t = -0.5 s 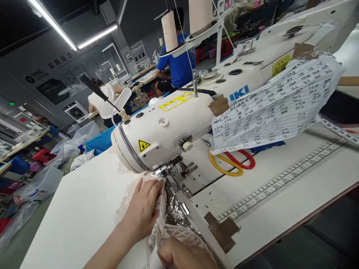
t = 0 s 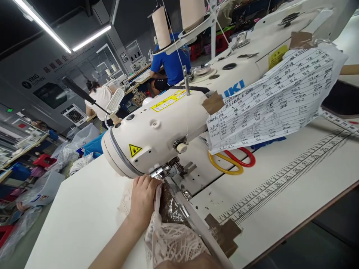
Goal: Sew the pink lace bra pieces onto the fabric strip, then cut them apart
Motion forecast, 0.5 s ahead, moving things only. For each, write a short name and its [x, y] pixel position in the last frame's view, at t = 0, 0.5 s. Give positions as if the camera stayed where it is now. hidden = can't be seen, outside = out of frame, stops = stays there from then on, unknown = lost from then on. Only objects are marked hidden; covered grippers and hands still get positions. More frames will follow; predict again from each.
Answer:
pink lace bra piece: [165, 232] [169, 225]

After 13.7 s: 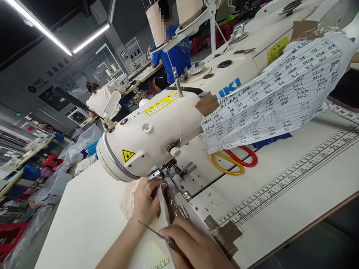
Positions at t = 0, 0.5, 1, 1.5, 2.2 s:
pink lace bra piece: [162, 213] [167, 218] stops

